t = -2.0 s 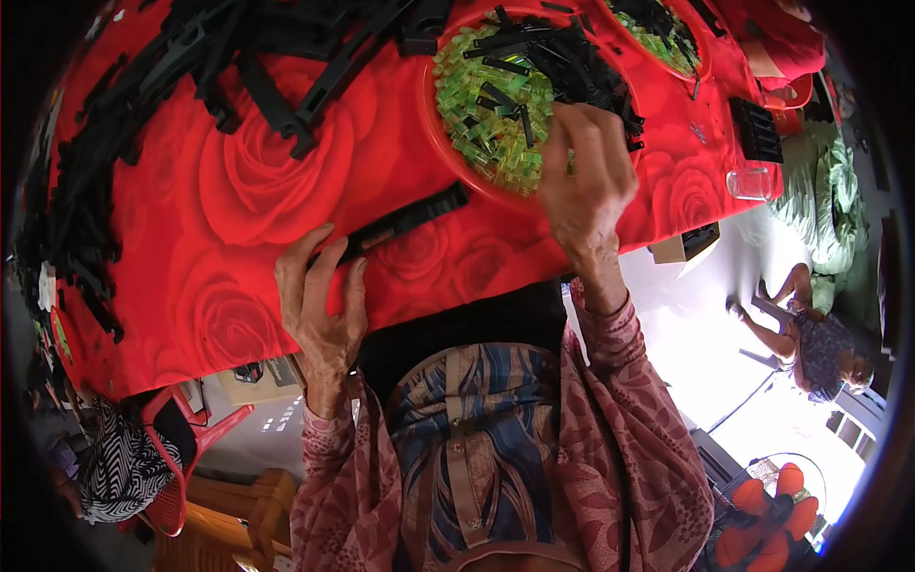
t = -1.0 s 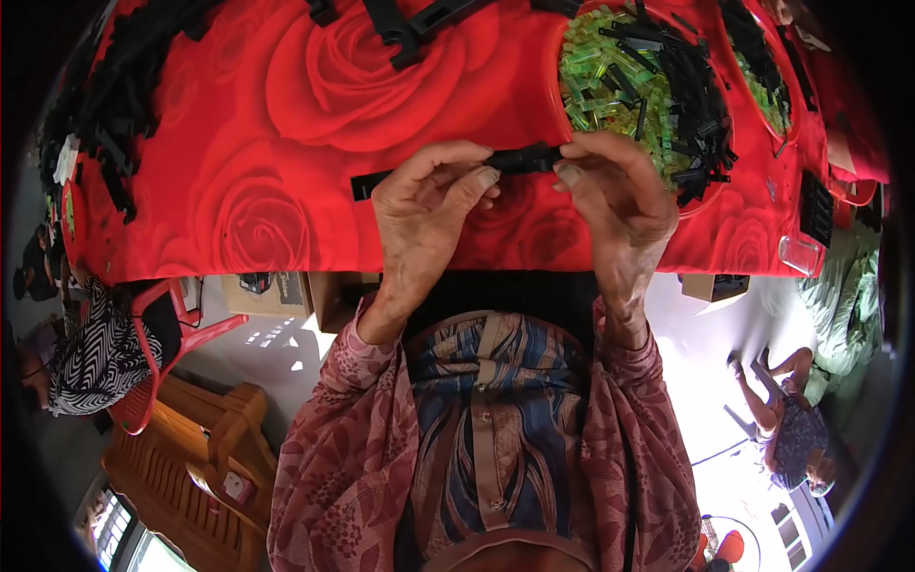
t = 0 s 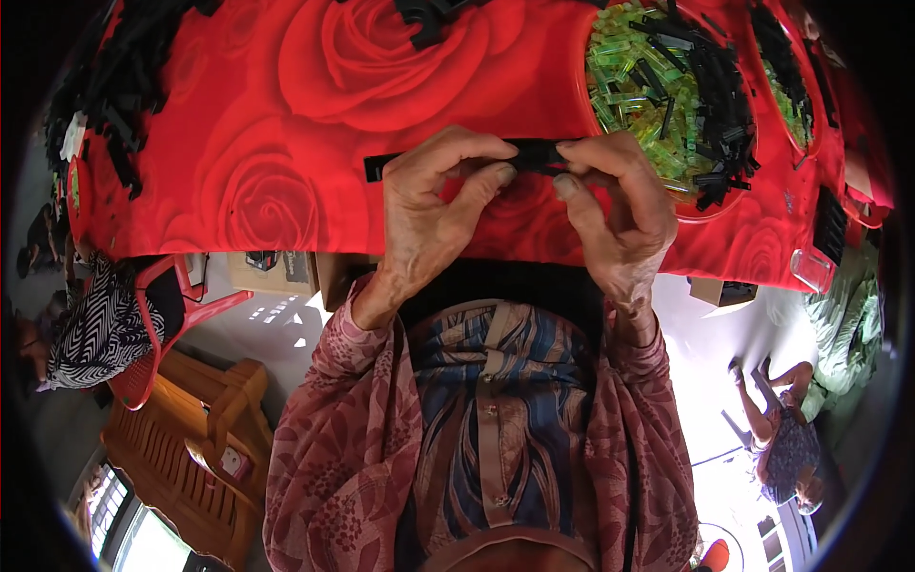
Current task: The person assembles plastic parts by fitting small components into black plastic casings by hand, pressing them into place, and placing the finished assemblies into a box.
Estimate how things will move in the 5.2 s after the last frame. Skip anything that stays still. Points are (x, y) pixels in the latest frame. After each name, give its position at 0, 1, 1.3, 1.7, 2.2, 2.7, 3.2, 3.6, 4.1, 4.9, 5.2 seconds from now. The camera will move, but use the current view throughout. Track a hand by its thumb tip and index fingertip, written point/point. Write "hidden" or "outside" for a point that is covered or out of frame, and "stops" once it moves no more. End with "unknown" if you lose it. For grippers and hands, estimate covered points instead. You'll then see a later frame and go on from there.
long black plastic casing: (466, 157) (492, 168) (487, 186) (492, 187) (492, 182) (495, 177) (494, 179) (497, 175) (497, 168) (492, 175) (496, 176)
small black plastic insert: (535, 162) (500, 170) (483, 178) (483, 180) (485, 184) (487, 178) (485, 181) (488, 178) (489, 175) (477, 180) (478, 180)
left hand: (503, 173)/(507, 148) (458, 222)/(417, 166) (454, 230)/(416, 179) (453, 229)/(428, 185) (458, 232)/(460, 201) (447, 235)/(473, 195) (452, 231)/(467, 201) (454, 232)/(471, 197) (447, 232)/(472, 194) (436, 221)/(433, 201) (448, 225)/(451, 184)
right hand: (561, 180)/(562, 149) (530, 159)/(534, 134) (508, 158)/(512, 135) (508, 165)/(514, 142) (513, 162)/(508, 137) (510, 161)/(506, 138) (513, 163)/(507, 141) (515, 162)/(509, 140) (511, 162)/(505, 145) (507, 164)/(516, 155) (507, 164)/(514, 152)

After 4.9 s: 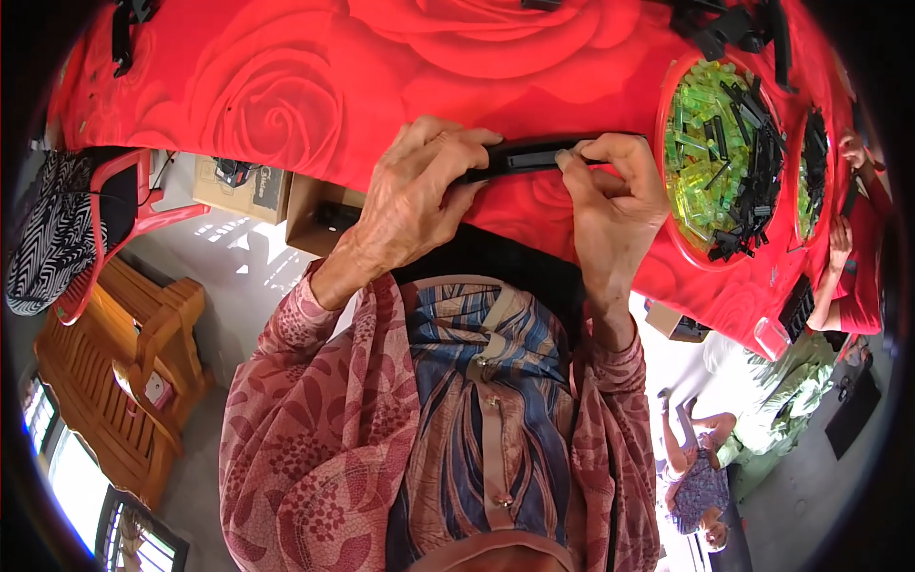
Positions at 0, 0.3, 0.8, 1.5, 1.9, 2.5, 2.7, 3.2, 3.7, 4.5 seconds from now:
long black plastic casing: (520, 154) (522, 154) (527, 155) (546, 151) (537, 158) (518, 161) (518, 161) (515, 159) (516, 163) (523, 164)
small black plastic insert: (533, 159) (535, 159) (536, 161) (543, 161) (537, 165) (515, 166) (515, 166) hidden hidden hidden
left hand: (469, 184)/(480, 163) (481, 192)/(508, 152) (491, 188)/(512, 158) (483, 197)/(509, 163) (468, 193)/(495, 163) (454, 186)/(480, 158) (456, 185)/(481, 159) (470, 154)/(477, 122) (455, 157)/(507, 148) (479, 145)/(493, 120)
right hand: (569, 155)/(585, 150) (569, 155)/(585, 147) (565, 157)/(583, 153) (612, 146)/(633, 129) (587, 161)/(592, 138) (555, 165)/(567, 148) (555, 161)/(570, 151) (554, 159)/(572, 151) (554, 162)/(567, 149) (582, 153)/(588, 140)

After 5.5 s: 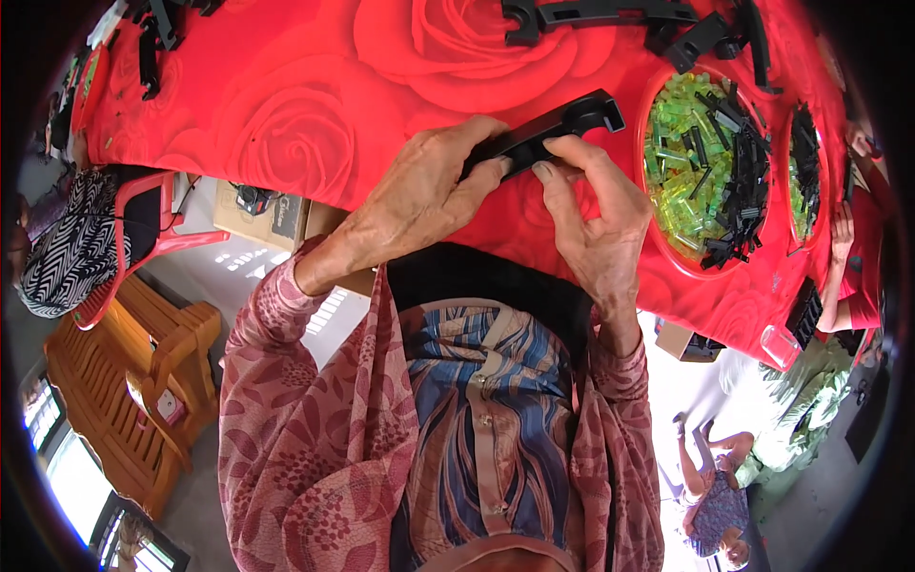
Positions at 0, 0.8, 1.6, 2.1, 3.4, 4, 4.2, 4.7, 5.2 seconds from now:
long black plastic casing: (532, 137) (520, 128) (487, 109) (491, 157) (512, 113) (521, 119) (516, 127) (511, 114) (506, 109)
left hand: (495, 167)/(496, 141) (487, 147)/(495, 135) (454, 132)/(459, 115) (470, 171)/(503, 124) (457, 46)/(506, 39) (472, 40)/(522, 34) (462, 39)/(511, 34) (459, 41)/(500, 40) (457, 43)/(501, 42)
right hand: (545, 168)/(554, 143) (573, 173)/(577, 144) (540, 157)/(545, 131) (506, 182)/(515, 149) (526, 155)/(542, 149) (531, 161)/(554, 126) (523, 166)/(551, 125) (516, 157)/(520, 119) (510, 163)/(516, 125)

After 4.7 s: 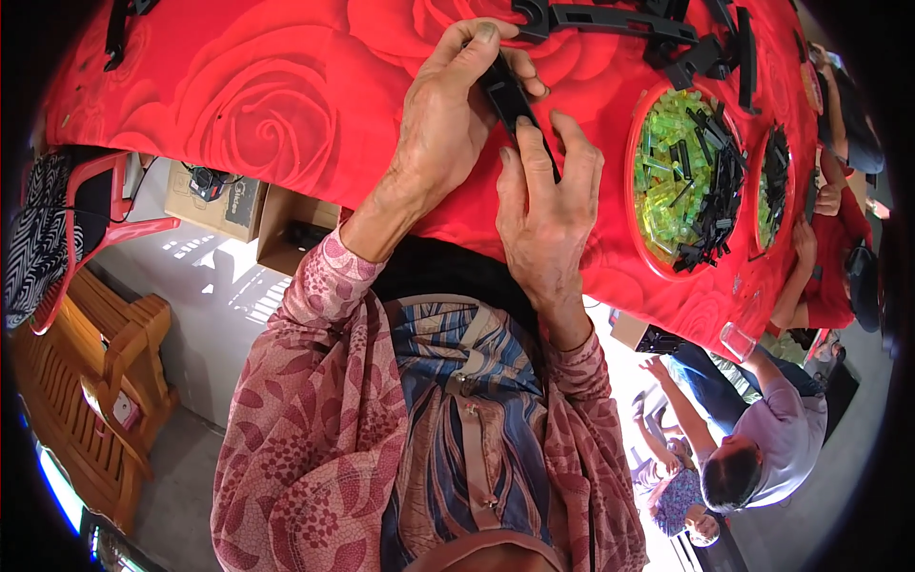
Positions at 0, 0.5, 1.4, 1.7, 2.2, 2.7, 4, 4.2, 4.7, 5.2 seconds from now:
long black plastic casing: (515, 112) (510, 105) (510, 121) (528, 125) (545, 139) (564, 137) (510, 127) (502, 130) (497, 134) (515, 154)
left hand: (476, 28)/(516, 34) (473, 30)/(516, 36) (488, 41)/(522, 43) (522, 44)/(555, 47) (576, 67)/(598, 64) (585, 59)/(604, 57) (483, 34)/(524, 46) (476, 41)/(516, 50) (428, 41)/(474, 45) (514, 136)/(496, 103)
right hand: (511, 154)/(523, 117) (503, 161)/(518, 123) (511, 153)/(513, 168) (515, 156)/(528, 175) (526, 169)/(533, 147) (546, 164)/(553, 157) (513, 173)/(521, 169) (506, 171)/(518, 171) (531, 174)/(524, 155) (555, 179)/(547, 150)

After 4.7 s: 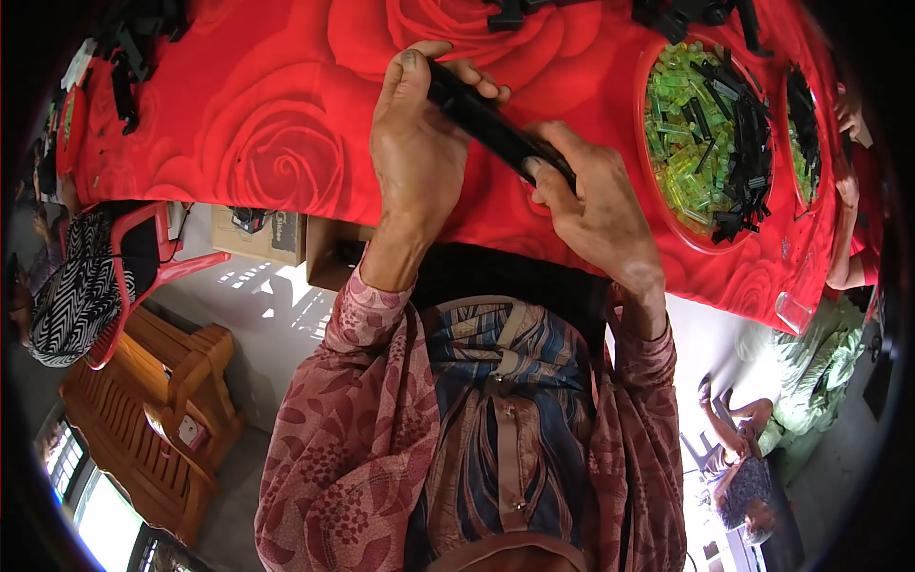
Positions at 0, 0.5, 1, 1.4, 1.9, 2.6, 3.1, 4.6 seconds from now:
long black plastic casing: (493, 130) (515, 147) (537, 124) (553, 123) (563, 125) (577, 146) (569, 157) (572, 168)
left hand: (399, 56)/(448, 48) (504, 129)/(482, 100) (538, 148)/(530, 112) (529, 147)/(528, 124) (533, 146)/(533, 136) (562, 160)/(542, 158) (544, 163)/(530, 165) (548, 178)/(531, 162)
right hand: (539, 163)/(528, 145) (565, 164)/(550, 136) (575, 121)/(572, 71) (568, 128)/(577, 73) (623, 75)/(620, 56) (658, 75)/(625, 110) (637, 86)/(612, 128) (634, 104)/(614, 146)

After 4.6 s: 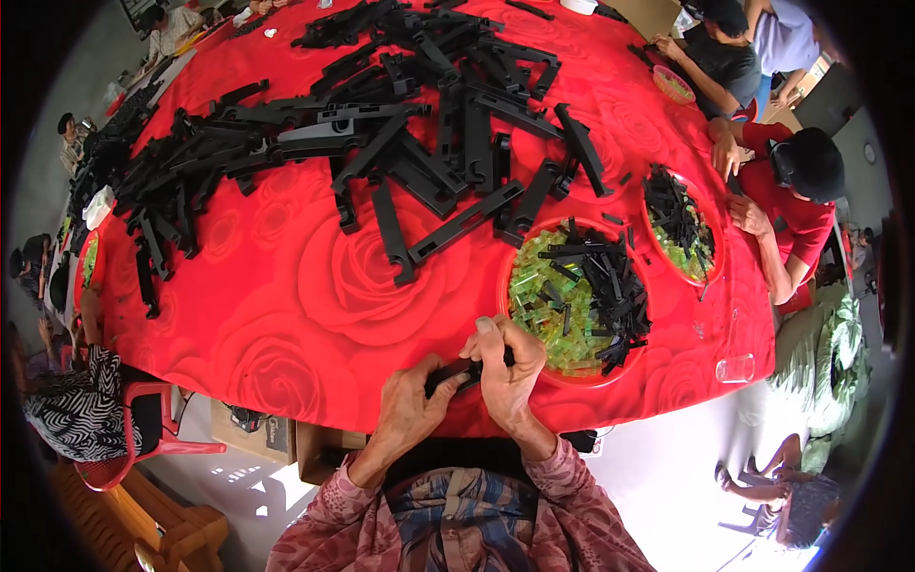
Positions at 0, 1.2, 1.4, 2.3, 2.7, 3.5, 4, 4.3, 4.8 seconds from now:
left hand: (456, 381)/(444, 372) (458, 380)/(459, 368) (455, 379)/(458, 372) (454, 380)/(450, 373) (445, 390)/(446, 379) (445, 388)/(436, 390) (443, 380)/(438, 379) (434, 391)/(437, 381) (441, 375)/(443, 364)
right hand: (480, 321)/(480, 351) (499, 299)/(489, 326) (499, 298)/(490, 324) (476, 368)/(483, 355) (469, 384)/(479, 374) (464, 385)/(466, 378) (464, 375)/(465, 366) (464, 385)/(467, 376) (467, 345)/(458, 326)

